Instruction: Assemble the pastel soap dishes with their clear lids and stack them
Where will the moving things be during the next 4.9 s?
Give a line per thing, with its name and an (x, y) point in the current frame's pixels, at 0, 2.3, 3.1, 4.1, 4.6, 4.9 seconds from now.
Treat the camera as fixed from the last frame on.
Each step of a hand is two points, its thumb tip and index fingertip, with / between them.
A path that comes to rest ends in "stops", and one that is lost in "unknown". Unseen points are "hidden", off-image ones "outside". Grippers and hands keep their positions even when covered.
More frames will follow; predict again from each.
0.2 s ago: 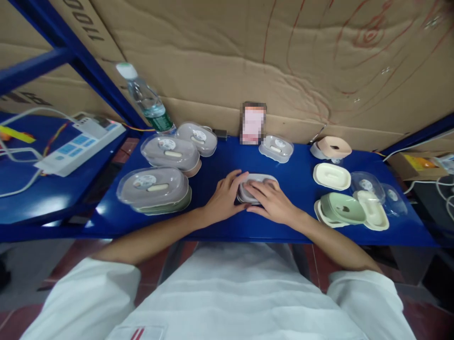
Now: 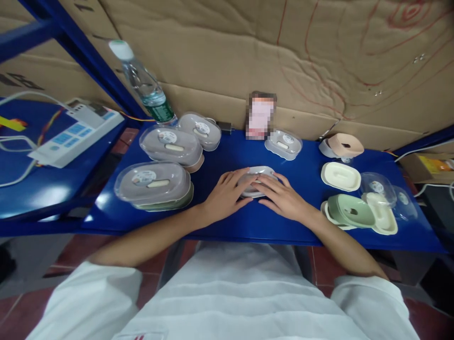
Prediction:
left hand: (251, 198)/(257, 176) (246, 195)/(253, 182) (251, 199)/(252, 167) (250, 200)/(255, 172) stops

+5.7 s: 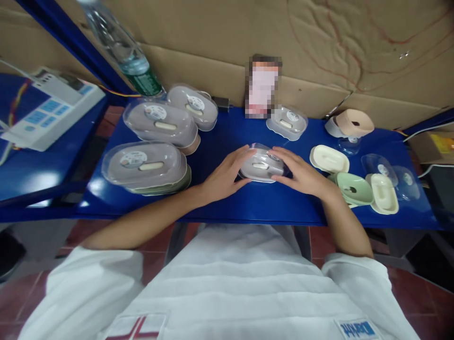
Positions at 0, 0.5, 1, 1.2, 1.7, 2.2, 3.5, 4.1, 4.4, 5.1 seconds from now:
lilac soap dish tray: (261, 166) (260, 166) (257, 166) (255, 163) (251, 161) (238, 149) (235, 132) stops
clear lid with sticker: (261, 162) (260, 162) (257, 163) (255, 159) (251, 158) (238, 146) (235, 128) stops
lilac soap dish with clear lid: (287, 123) (287, 123) (287, 123) (287, 123) (287, 123) (287, 123) (252, 167) (224, 159) stops
green soap dish tray: (354, 189) (354, 189) (354, 189) (354, 189) (354, 189) (354, 189) (354, 189) (347, 190) (323, 183) (276, 182)
cream soap dish base: (349, 202) (349, 202) (349, 202) (349, 202) (349, 202) (349, 202) (349, 202) (349, 202) (313, 201) (312, 199)
left hand: (252, 181)/(256, 151) (252, 182)/(252, 148) (250, 180)/(253, 153) (247, 177)/(250, 150) (246, 175)/(249, 149) (247, 176)/(258, 157) (256, 206)/(274, 213) (251, 188)/(262, 185) (258, 203)/(269, 200) (263, 198)/(267, 194)
right hand: (273, 179)/(267, 152) (271, 182)/(263, 160) (271, 181)/(259, 168) (265, 180)/(256, 164) (261, 178)/(251, 158) (251, 164)/(243, 146) (271, 187)/(258, 176) (338, 196)/(348, 176) (305, 197)/(303, 179) (323, 206)/(326, 192)

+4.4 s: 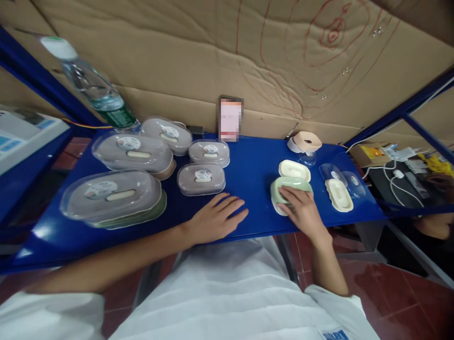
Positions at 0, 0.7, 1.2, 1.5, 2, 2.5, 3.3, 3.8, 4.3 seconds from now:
green soap dish tray: (291, 191) (250, 195) (259, 194) (255, 200) (251, 202) (250, 196) (252, 202) (248, 201) (246, 196)
cream soap dish base: (282, 207) (283, 206) (262, 215) (247, 222) (250, 213) (250, 202) (252, 206) (248, 202) (245, 198)
right hand: (278, 205)/(274, 190) (295, 212)/(296, 198) unknown

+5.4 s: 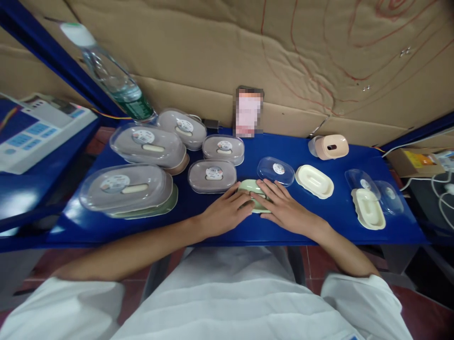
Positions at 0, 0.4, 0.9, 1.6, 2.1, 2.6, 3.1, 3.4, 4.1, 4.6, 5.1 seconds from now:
green soap dish tray: (253, 195) (268, 200) (261, 200) (256, 194) (253, 192) (247, 204) (208, 202) (205, 196) stops
clear lid with sticker: (276, 171) (276, 169) (280, 168) (256, 189) (253, 188) (248, 200) (208, 198) (206, 192) stops
peach soap dish tray: (332, 146) (332, 146) (332, 146) (332, 146) (332, 146) (332, 146) (332, 146) (332, 146) (334, 146) (297, 157) (312, 156)
lilac soap dish tray: (314, 146) (314, 146) (314, 146) (314, 146) (314, 146) (314, 146) (314, 146) (314, 146) (314, 146) (282, 156) (274, 159)
left hand: (247, 210)/(255, 204) (247, 216)/(254, 208) (247, 217)/(244, 208) (244, 209)/(252, 195) (244, 203)/(244, 179) (246, 231)/(254, 221) (244, 256)/(246, 256) (246, 244)/(249, 243) (250, 247)/(253, 244) (253, 240)/(262, 236) (255, 236)/(268, 230)
right hand: (262, 215)/(249, 193) (280, 186)/(276, 166) (282, 182)/(283, 165) (264, 209)/(257, 195) (263, 206)/(253, 191) (257, 219)/(249, 204) (222, 217)/(206, 205) (218, 212)/(205, 197) (328, 156)/(332, 146) (293, 168)/(290, 158) (310, 160)/(308, 154)

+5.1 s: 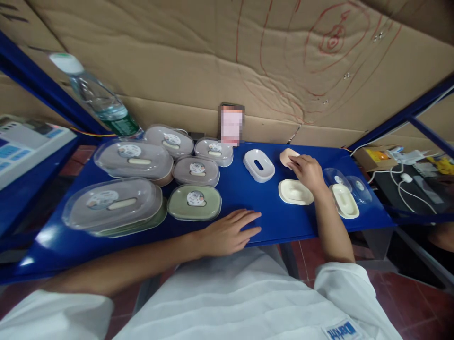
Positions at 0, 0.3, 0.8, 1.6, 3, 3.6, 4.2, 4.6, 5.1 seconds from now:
peach soap dish tray: (291, 159) (300, 162) stops
lilac soap dish tray: (259, 164) (259, 164) (258, 165) (245, 198) (245, 203) (242, 200) (255, 176) (263, 160) (268, 154)
cream soap dish base: (295, 193) (295, 193) (256, 210) (246, 201) hidden hidden hidden hidden hidden
clear lid with sticker: (336, 178) (336, 178) (336, 178) (336, 178) (245, 200) (242, 198) (255, 173) (263, 157) (268, 151)
left hand: (247, 238)/(259, 231) (247, 238)/(258, 230) (245, 235)/(255, 226) (239, 218)/(248, 209) (244, 222)/(251, 217) (243, 220)/(253, 213) (244, 225)/(259, 217) (244, 231)/(251, 226) (244, 231)/(251, 226)
right hand: (290, 163)/(288, 158) (294, 173)/(292, 171) (268, 180)/(263, 169) (259, 214)/(249, 211) (247, 218)/(234, 196) (246, 215)/(234, 194) (254, 187)/(248, 171) (268, 171)/(260, 159) (251, 189)/(244, 187)

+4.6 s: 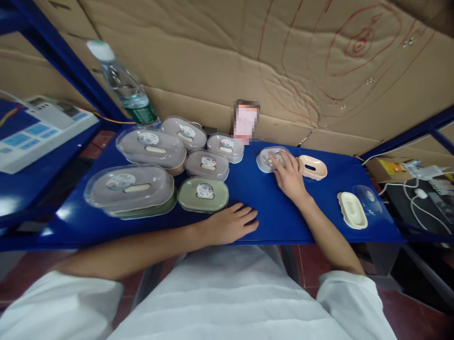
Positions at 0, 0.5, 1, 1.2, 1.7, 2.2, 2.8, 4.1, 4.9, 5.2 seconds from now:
peach soap dish tray: (312, 167) (312, 167) (314, 167) (306, 174) (258, 203) (264, 206) (260, 202) (254, 199) (259, 199) (260, 198)
cream soap dish base: (352, 210) (352, 210) (352, 210) (352, 210) (345, 208) (289, 198) (289, 198) hidden (260, 202) (260, 202)
clear lid with sticker: (367, 199) (367, 199) (367, 199) (367, 199) (367, 199) (367, 200) (285, 185) (285, 188) (287, 185) (288, 184)
left hand: (248, 229)/(256, 225) (248, 229)/(255, 224) (248, 229)/(255, 225) (247, 229)/(254, 224) (248, 226)/(258, 221) (252, 228)/(255, 227) (250, 223)/(250, 223) (242, 210)/(254, 203) (242, 210)/(253, 207) (241, 210)/(250, 207)
right hand: (276, 172)/(270, 159) (259, 188)/(252, 186) (295, 171)/(292, 165) (292, 179)/(292, 173) (336, 214)/(339, 206) (341, 194)/(360, 187) (286, 201)/(290, 180) (259, 215)/(252, 201) (289, 198)/(293, 183) (293, 197)/(295, 183)

